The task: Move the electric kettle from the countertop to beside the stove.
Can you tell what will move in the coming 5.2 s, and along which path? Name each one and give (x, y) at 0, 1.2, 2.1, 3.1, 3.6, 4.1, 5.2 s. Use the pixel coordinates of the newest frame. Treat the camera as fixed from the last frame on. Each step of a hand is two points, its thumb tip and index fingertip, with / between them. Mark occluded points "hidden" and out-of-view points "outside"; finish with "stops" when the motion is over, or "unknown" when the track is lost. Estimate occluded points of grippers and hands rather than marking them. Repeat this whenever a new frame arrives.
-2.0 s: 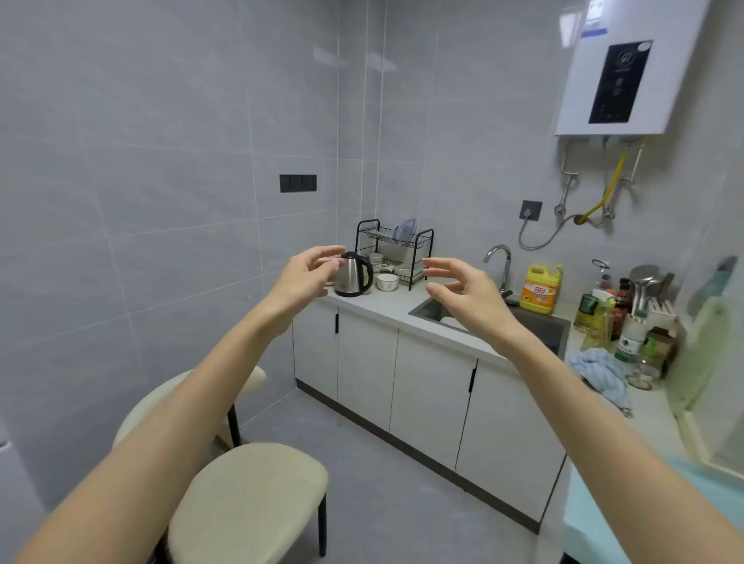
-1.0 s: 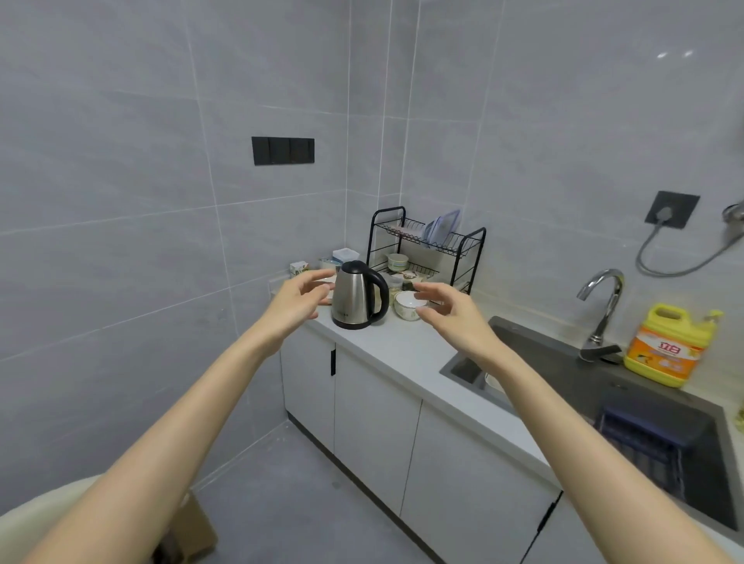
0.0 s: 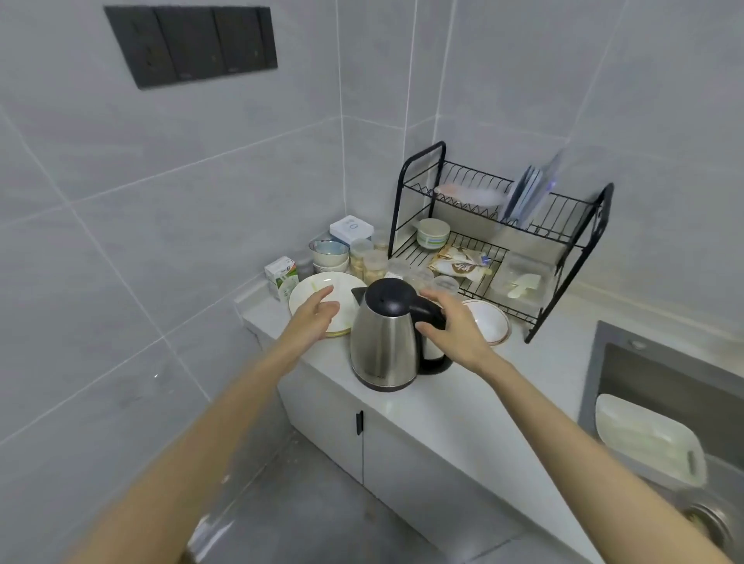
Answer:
stainless steel electric kettle: (391, 335) (446, 344) hidden hidden hidden hidden hidden
left hand: (334, 301)/(334, 285) (428, 283)/(440, 273) unknown
right hand: (418, 325)/(419, 294) (469, 330)/(493, 304) unknown

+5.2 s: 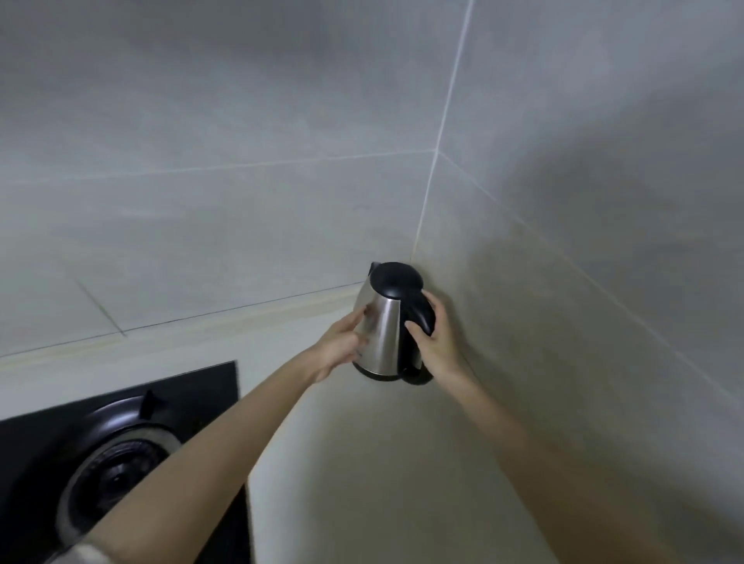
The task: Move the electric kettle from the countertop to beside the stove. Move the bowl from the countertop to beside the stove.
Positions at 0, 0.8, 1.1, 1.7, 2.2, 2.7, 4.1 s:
left hand: (369, 343)/(369, 304) (319, 307)/(321, 289) (66, 450)/(78, 408) unknown
right hand: (408, 325)/(419, 293) (378, 291)/(374, 264) (173, 396)/(148, 377) unknown

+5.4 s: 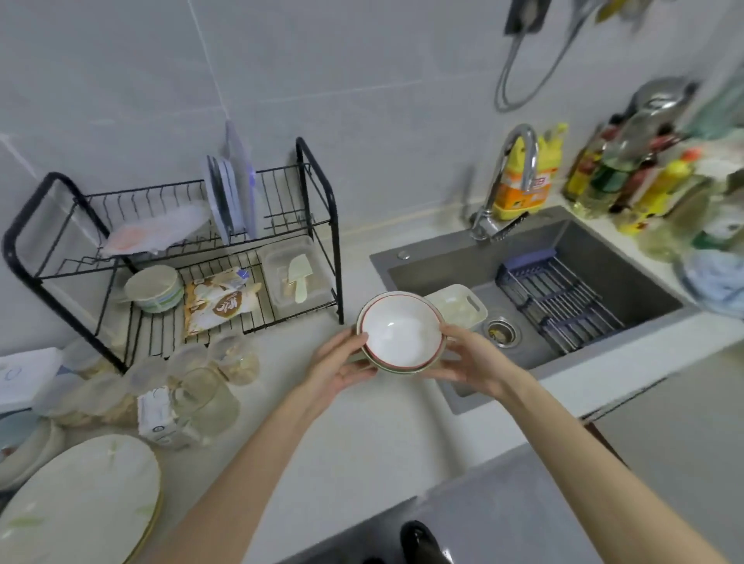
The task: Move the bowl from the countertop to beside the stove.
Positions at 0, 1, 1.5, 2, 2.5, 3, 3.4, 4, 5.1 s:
white bowl with red rim: (401, 333) outside outside hidden hidden hidden hidden hidden hidden
left hand: (369, 339)/(370, 331) outside outside unknown
right hand: (435, 331)/(425, 329) outside outside unknown

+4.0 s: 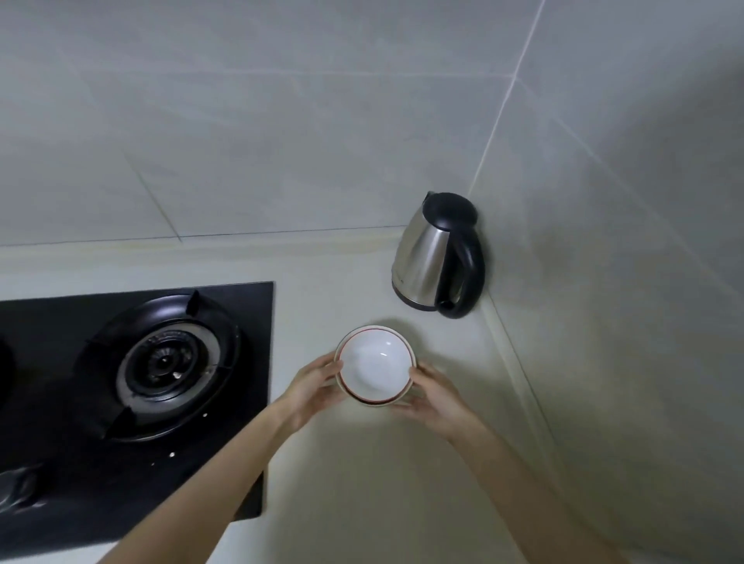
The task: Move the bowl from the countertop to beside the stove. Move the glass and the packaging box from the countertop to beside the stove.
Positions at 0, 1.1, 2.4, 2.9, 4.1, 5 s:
white bowl with red rim: (375, 365) (361, 254) hidden hidden hidden hidden
left hand: (344, 364)/(352, 352) (328, 271)/(332, 264) unknown
right hand: (405, 373)/(400, 366) (376, 271)/(370, 279) unknown

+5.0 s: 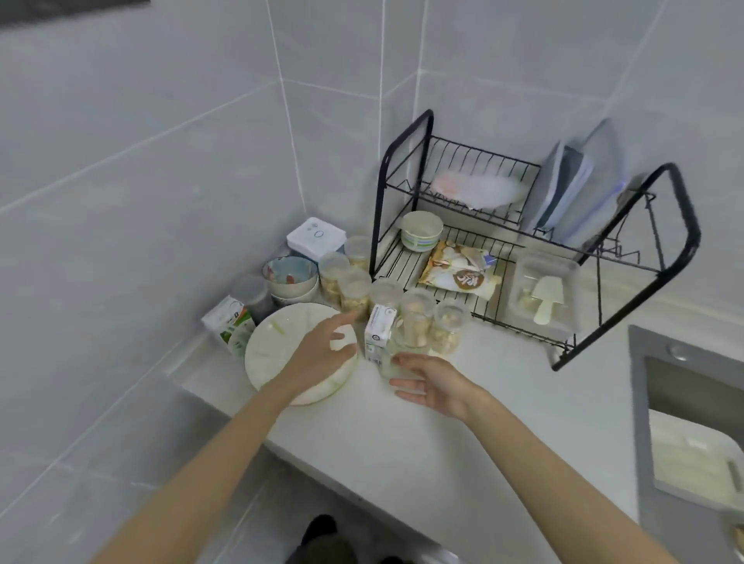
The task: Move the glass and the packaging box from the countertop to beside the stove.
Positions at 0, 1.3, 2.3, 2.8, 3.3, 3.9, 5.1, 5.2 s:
clear glass mug: (406, 351) (608, 536) hidden hidden hidden hidden hidden hidden
small white carton: (379, 333) (529, 477) hidden hidden hidden hidden hidden hidden
left hand: (355, 344)/(356, 313) (528, 510)/(564, 452) unknown
right hand: (395, 363)/(392, 359) outside unknown

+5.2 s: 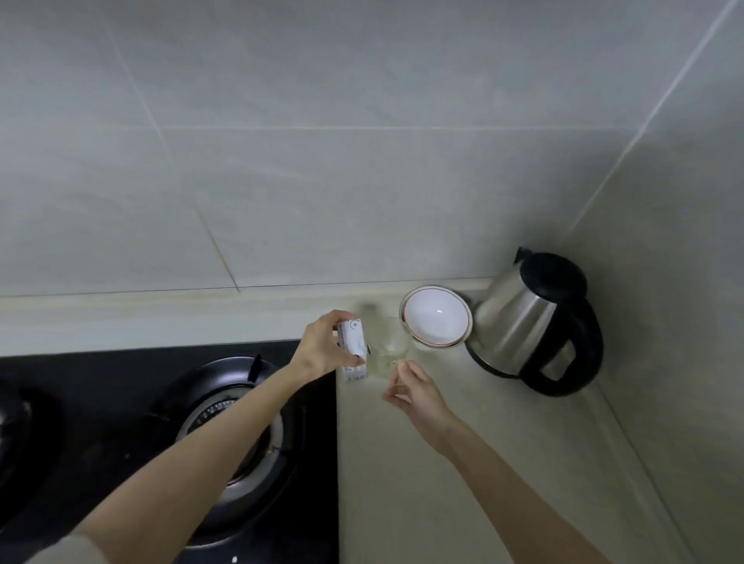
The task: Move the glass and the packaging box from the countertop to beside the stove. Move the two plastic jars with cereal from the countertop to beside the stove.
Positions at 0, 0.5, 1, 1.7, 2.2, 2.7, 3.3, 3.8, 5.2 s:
clear glass mug: (387, 345) (380, 298) (373, 325) hidden hidden hidden hidden hidden hidden
small white carton: (353, 348) (348, 306) (339, 329) hidden hidden hidden hidden hidden hidden
left hand: (362, 363)/(355, 323) (353, 323)/(350, 279) (230, 371)/(231, 335) unknown
right hand: (400, 369)/(395, 382) (382, 321)/(378, 327) (309, 377)/(300, 367) unknown

